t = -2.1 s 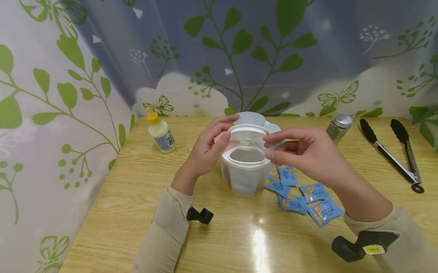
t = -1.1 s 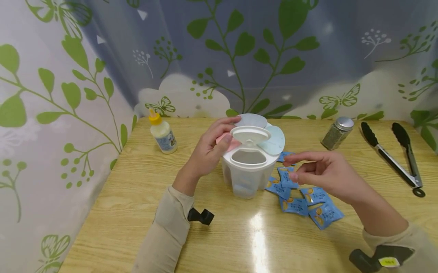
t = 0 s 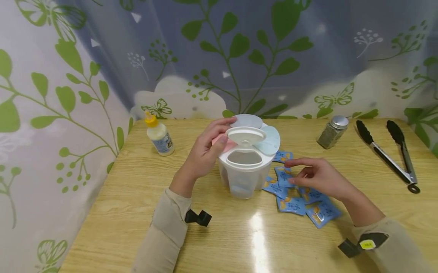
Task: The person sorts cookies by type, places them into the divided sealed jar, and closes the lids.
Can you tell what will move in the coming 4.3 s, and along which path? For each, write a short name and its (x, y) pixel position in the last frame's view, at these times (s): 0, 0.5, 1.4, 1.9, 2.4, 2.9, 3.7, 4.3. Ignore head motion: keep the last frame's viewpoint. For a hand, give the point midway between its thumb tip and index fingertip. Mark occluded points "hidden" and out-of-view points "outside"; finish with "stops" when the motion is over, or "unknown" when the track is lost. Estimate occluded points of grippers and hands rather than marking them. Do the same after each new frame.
small blue cookie packet: (285, 177) (285, 177) (288, 166) (292, 165) (296, 162) (284, 148) (243, 162) hidden
right hand: (284, 171) (283, 177) (288, 166) (290, 163) (295, 157) (286, 144) (253, 150) (268, 152)

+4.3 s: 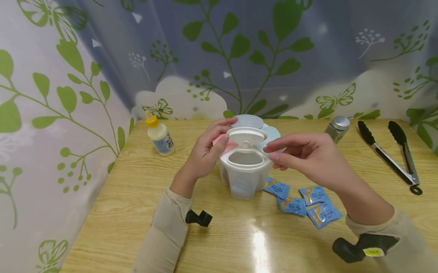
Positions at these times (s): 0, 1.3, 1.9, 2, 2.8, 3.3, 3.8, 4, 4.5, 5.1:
small blue cookie packet: (283, 157) (283, 157) (283, 157) (284, 158) (286, 158) (288, 155) (293, 155) (295, 155) (297, 161) (299, 160)
right hand: (269, 152) (289, 151) (282, 151) (281, 152) (281, 155) (285, 154) (290, 156) (293, 154) (295, 160) (300, 158)

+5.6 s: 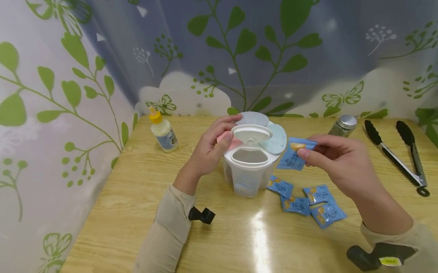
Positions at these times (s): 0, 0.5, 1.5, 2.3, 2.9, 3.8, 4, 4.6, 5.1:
small blue cookie packet: (295, 154) (260, 146) hidden hidden hidden hidden hidden hidden hidden
right hand: (299, 149) (269, 148) (275, 159) (292, 166) (286, 171) (277, 184) (277, 184) (279, 182) (282, 178)

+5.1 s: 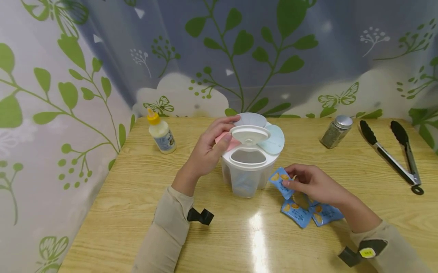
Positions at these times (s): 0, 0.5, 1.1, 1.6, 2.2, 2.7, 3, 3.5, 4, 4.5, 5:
small blue cookie packet: (283, 183) (289, 179) (290, 160) (257, 144) hidden hidden hidden hidden hidden hidden hidden
right hand: (280, 178) (287, 174) (292, 156) (265, 145) (265, 154) (286, 161) (289, 174) (289, 189) (285, 196) (287, 205) (285, 205)

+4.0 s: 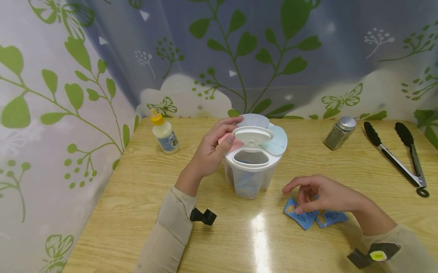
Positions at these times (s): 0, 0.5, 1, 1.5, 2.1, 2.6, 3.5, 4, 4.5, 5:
small blue cookie packet: (300, 214) (299, 214) (298, 213) (297, 212) (296, 190) (280, 172) (256, 154) (248, 161) stops
right hand: (288, 197) (290, 206) (288, 206) (293, 204) (295, 182) (283, 163) (261, 146) (274, 148) (294, 164) (301, 179)

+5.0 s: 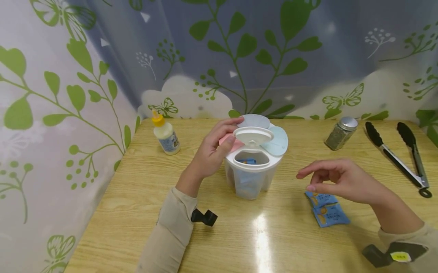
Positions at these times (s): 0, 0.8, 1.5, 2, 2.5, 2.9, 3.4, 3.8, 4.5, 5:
small blue cookie packet: (321, 199) (321, 199) (319, 195) (320, 191) (317, 187) (314, 181) (299, 172) (287, 162) (258, 152) (249, 160)
right hand: (302, 180) (312, 185) (312, 190) (311, 186) (311, 181) (312, 174) (300, 166) (290, 156) (267, 150) (273, 154)

